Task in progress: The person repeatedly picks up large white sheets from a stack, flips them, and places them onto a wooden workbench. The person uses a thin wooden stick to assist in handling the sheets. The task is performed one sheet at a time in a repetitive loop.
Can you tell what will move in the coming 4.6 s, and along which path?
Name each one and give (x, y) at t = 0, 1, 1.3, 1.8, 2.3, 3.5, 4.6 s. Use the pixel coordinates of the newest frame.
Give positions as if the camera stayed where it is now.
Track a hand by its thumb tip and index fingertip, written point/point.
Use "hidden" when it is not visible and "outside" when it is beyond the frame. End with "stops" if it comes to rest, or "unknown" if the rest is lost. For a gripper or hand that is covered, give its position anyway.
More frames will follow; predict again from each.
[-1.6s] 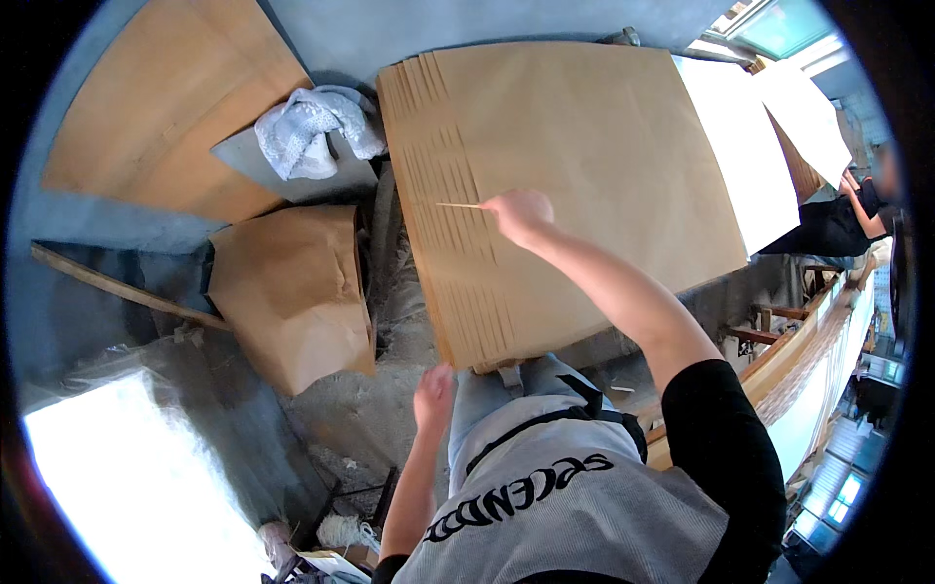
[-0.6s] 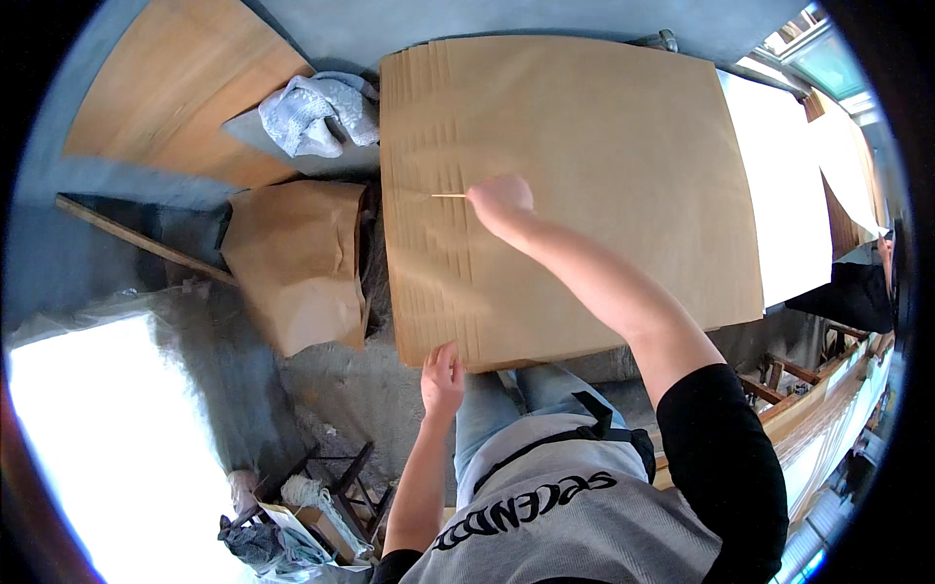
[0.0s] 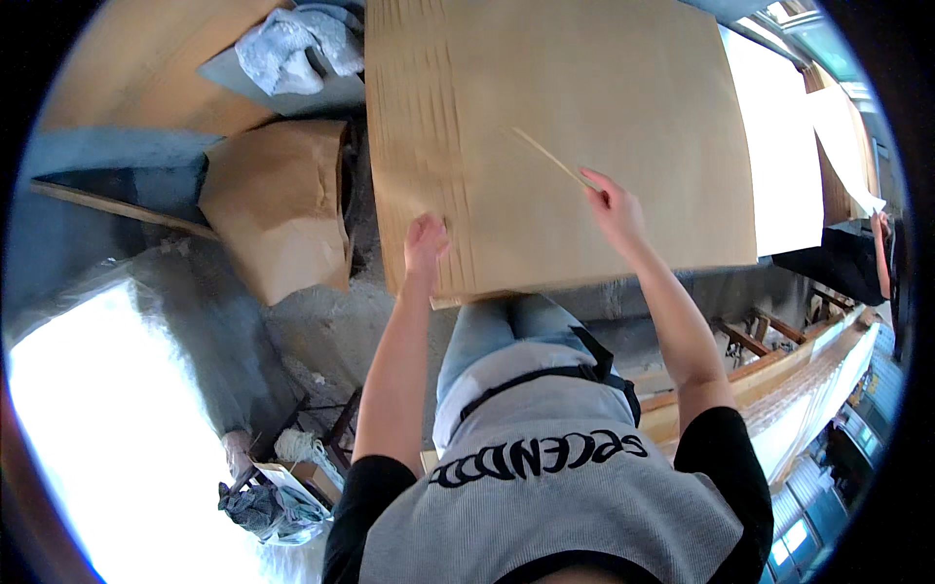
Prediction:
thin wooden stick: (558, 161) (695, 278) (659, 256) (692, 276) (750, 281) (818, 215) (544, 279)
bunch of brown paper sheets: (584, 139) (595, 155) (598, 155) (584, 164) (606, 154) (578, 140) (446, 287)
large white sheet: (782, 146) (782, 146) (782, 146) (782, 146) (782, 146) (792, 151) (597, 137)
left hand: (436, 221)/(436, 216) (471, 269)/(491, 263) (537, 247)/(542, 254) (520, 290)/(525, 293) (502, 292)/(509, 296) (518, 298)/(521, 305) (540, 296)/(546, 300)
right hand: (592, 191)/(587, 176) (695, 295)/(692, 292) (660, 293)/(654, 291) (681, 281)/(677, 291) (738, 287)/(733, 289) (802, 225)/(798, 227) (561, 294)/(564, 306)

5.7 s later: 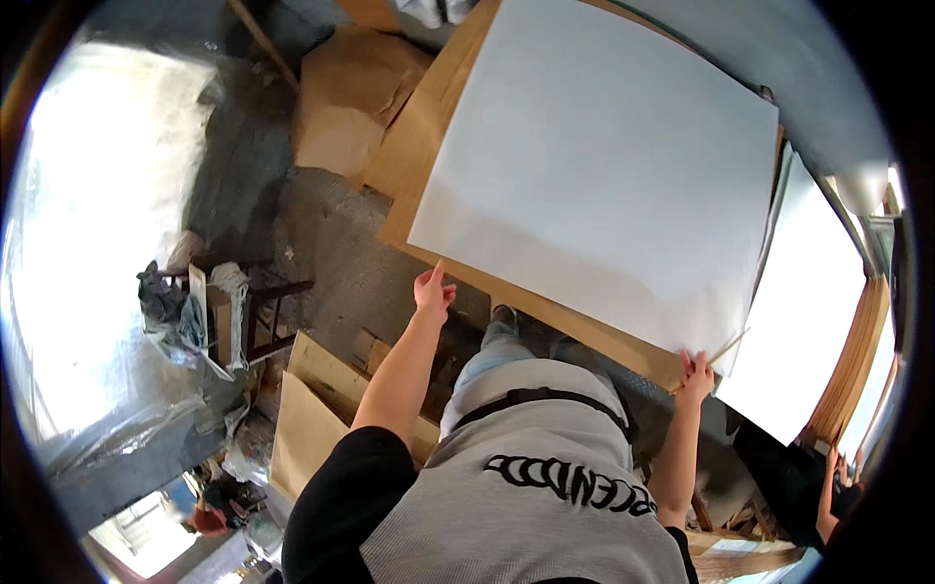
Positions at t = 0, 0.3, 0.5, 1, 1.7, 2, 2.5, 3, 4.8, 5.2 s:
thin wooden stick: (713, 359) (713, 380) (707, 390) (697, 397) (682, 405) (660, 376) (653, 378) (670, 357) hidden outside
bunch of brown paper sheets: (416, 190) (431, 156) (435, 159) (442, 139) (452, 95) (454, 90) (469, 92) (523, 98) outside outside
large white sheet: (606, 182) (611, 192) (612, 198) (611, 203) (618, 215) (619, 209) (627, 212) (633, 211) hidden outside
left hand: (441, 262)/(436, 271) (428, 248)/(436, 259) (425, 247)/(436, 255) (426, 248)/(430, 252) (409, 239)/(415, 245) (403, 236)/(409, 243) (415, 233)/(423, 245) (440, 226)/(445, 236) unknown
right hand: (705, 351)/(699, 360) (700, 375)/(695, 382) (697, 383)/(691, 390) (686, 392)/(681, 391) (675, 391)/(669, 395) (646, 379)/(628, 388) (641, 368)/(633, 373) (655, 359)/(637, 367) outside outside

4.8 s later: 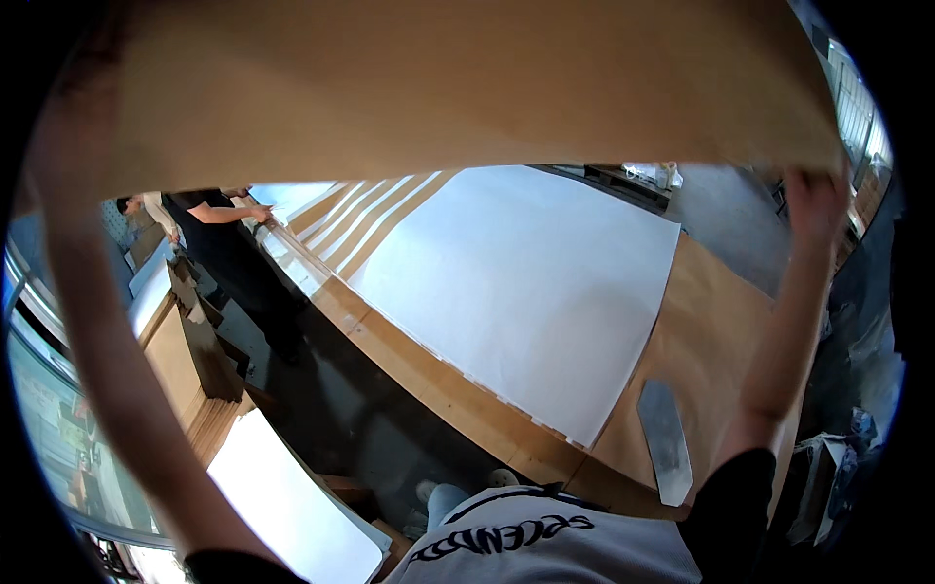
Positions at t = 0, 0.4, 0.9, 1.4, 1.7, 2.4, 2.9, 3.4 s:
thin wooden stick: hidden (714, 423) (638, 457) (637, 459) (632, 462) (634, 465) (636, 469) (624, 460)
bunch of brown paper sheets: (460, 80) (423, 150) (472, 217) (465, 218) (464, 226) (462, 233) (463, 234) (452, 218)
large white sheet: hidden (596, 217) (583, 291) (578, 285) (575, 288) (578, 292) (574, 297) (573, 309)
right hand: (813, 165)/(829, 137) (702, 390)/(696, 389) (634, 435)/(634, 436) (633, 438)/(633, 436) (632, 440)/(633, 439) (638, 442)/(636, 441) (635, 446)/(636, 446) (626, 440)/(628, 439)

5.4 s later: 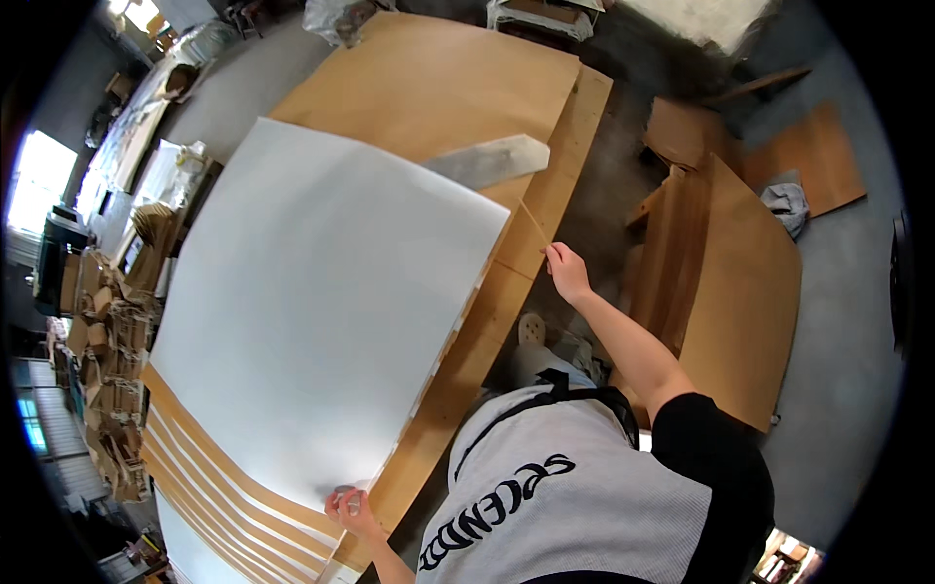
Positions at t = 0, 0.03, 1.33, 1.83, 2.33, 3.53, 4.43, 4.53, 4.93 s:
thin wooden stick: (538, 229) (539, 224) (677, 256) (712, 245) (754, 238) (727, 277) (693, 315) (689, 334) (662, 373)
bunch of brown paper sheets: (742, 292) (742, 292) (742, 292) (742, 292) (742, 292) (742, 292) (729, 297) (723, 297) (719, 316)
left hand: (361, 494)/(355, 493) (359, 495)/(353, 493) (626, 172)/(623, 168) (644, 153)/(644, 156) (708, 171)/(708, 173) (740, 204)/(738, 204) (707, 221)/(695, 225) (705, 220)/(695, 224) (698, 209)/(688, 211)
right hand: (551, 248)/(546, 253) (553, 245)/(548, 250) (681, 275)/(674, 278) (713, 257)/(709, 260) (751, 249)/(751, 245) (726, 273)/(725, 280) (688, 317)/(682, 320) (682, 335)/(677, 338) (650, 376)/(642, 379)

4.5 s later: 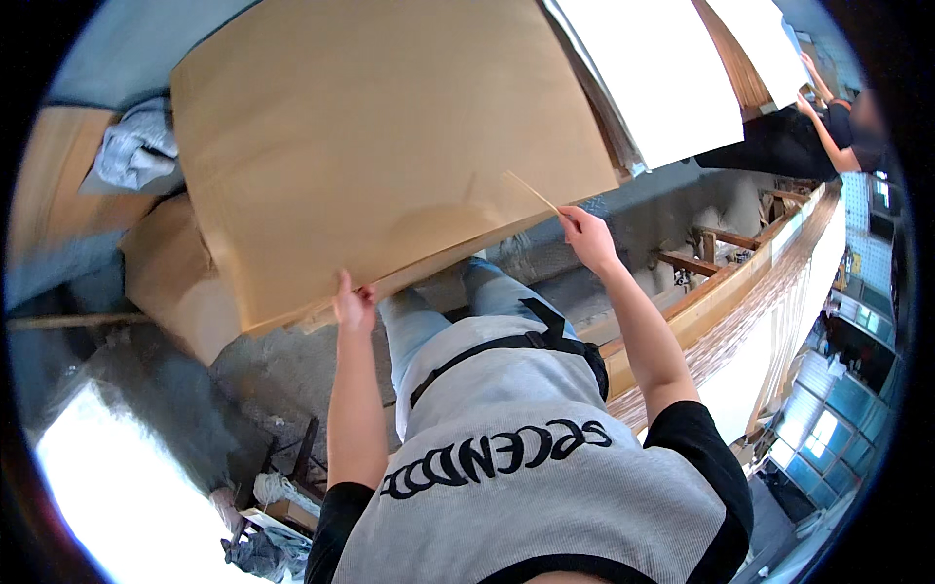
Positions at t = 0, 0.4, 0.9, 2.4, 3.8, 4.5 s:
thin wooden stick: (538, 197) (588, 191) (650, 163) (303, 324) (604, 144) (641, 150)
bunch of brown paper sheets: (387, 146) (407, 125) (404, 127) (282, 149) (408, 274) (266, 264)
large white sheet: (657, 66) (657, 66) (657, 66) (415, 140) (380, 129) (403, 151)
left hand: (343, 271)/(355, 271) (340, 290)/(348, 290) (325, 302)/(336, 304) (379, 281)/(391, 279) (339, 309)/(352, 308) (316, 321)/(326, 315)
right hand: (563, 219)/(560, 215) (613, 215)/(614, 217) (641, 180)/(641, 181) (333, 312)/(336, 305) (582, 164)/(584, 169) (620, 175)/(621, 182)

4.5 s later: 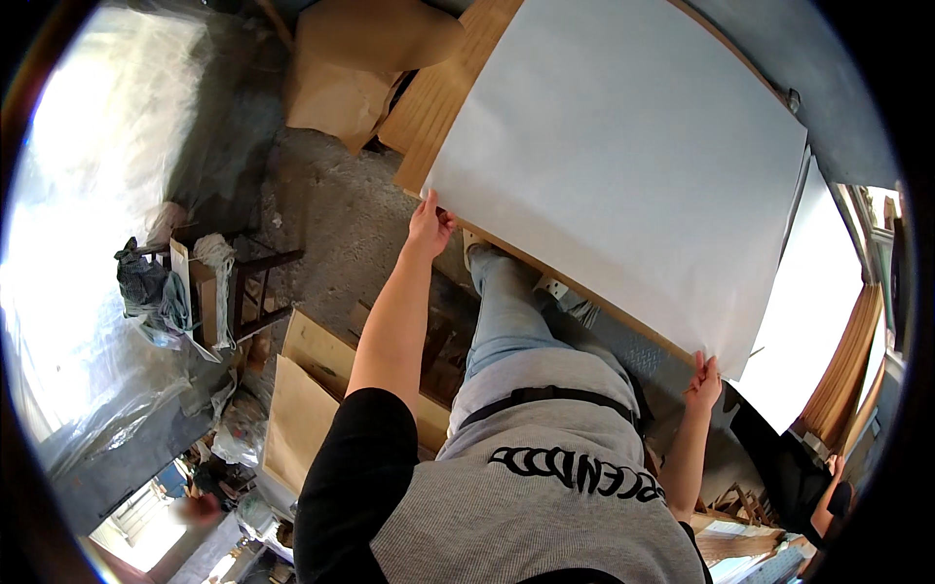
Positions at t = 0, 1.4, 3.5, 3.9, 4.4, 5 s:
thin wooden stick: (742, 359) (683, 333) hidden (453, 579) (493, 512) (496, 507)
bunch of brown paper sheets: (446, 114) (479, 54) hidden outside (596, 577) (599, 572)
large white sheet: (628, 175) (634, 177) hidden outside (529, 557) (533, 551)
left hand: (431, 191)/(441, 197) (416, 181)/(424, 189) unknown
right hand: (714, 359)/(709, 363) (667, 337)/(655, 340) outside outside/(456, 575) (497, 518)/(493, 506) (501, 510)/(498, 503)

